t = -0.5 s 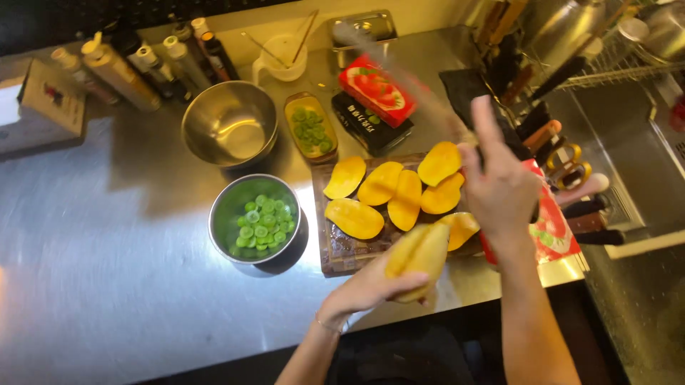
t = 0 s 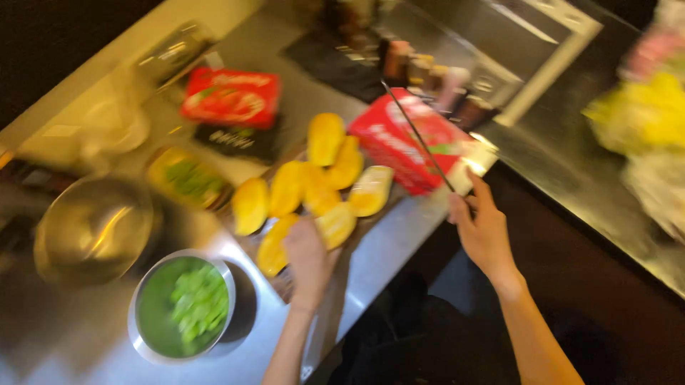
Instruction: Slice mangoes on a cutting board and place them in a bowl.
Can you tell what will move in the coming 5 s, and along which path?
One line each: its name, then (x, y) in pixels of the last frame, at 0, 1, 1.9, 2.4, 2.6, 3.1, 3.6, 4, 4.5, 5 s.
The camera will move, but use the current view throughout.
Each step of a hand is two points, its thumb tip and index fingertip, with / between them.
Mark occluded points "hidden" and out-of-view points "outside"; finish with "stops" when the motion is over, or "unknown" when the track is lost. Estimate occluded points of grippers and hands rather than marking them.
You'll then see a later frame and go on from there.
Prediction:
long kitchen knife: (428, 153) outside outside outside outside outside (255, 355) (250, 329) (251, 304) (247, 297)
whole yellow mango: hidden outside outside outside (590, 241) (274, 307) (248, 294) (261, 274) (277, 269) (278, 264)
left hand: (338, 249)/(312, 221) outside outside outside (570, 224)/(619, 212) (240, 301)/(280, 279) (205, 301)/(236, 267) (218, 294)/(240, 254) (231, 291)/(251, 244) (234, 284)/(254, 241)
right hand: (448, 198)/(469, 169) outside outside outside outside (347, 373)/(305, 347) (313, 328)/(266, 303) (316, 295)/(273, 266) (335, 270)/(293, 243) (329, 265)/(290, 236)

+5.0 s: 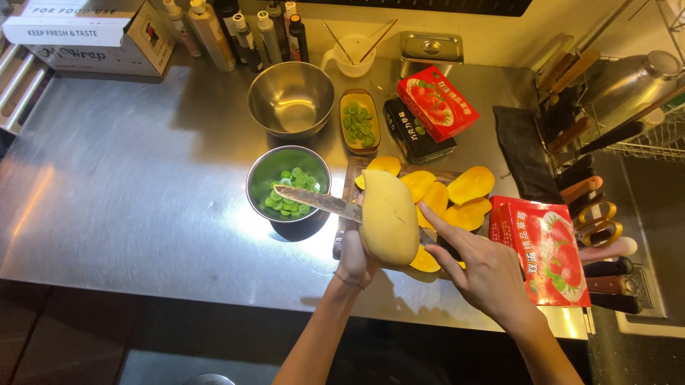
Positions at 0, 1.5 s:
long kitchen knife: (362, 214) (384, 207)
whole yellow mango: (389, 218) (375, 227)

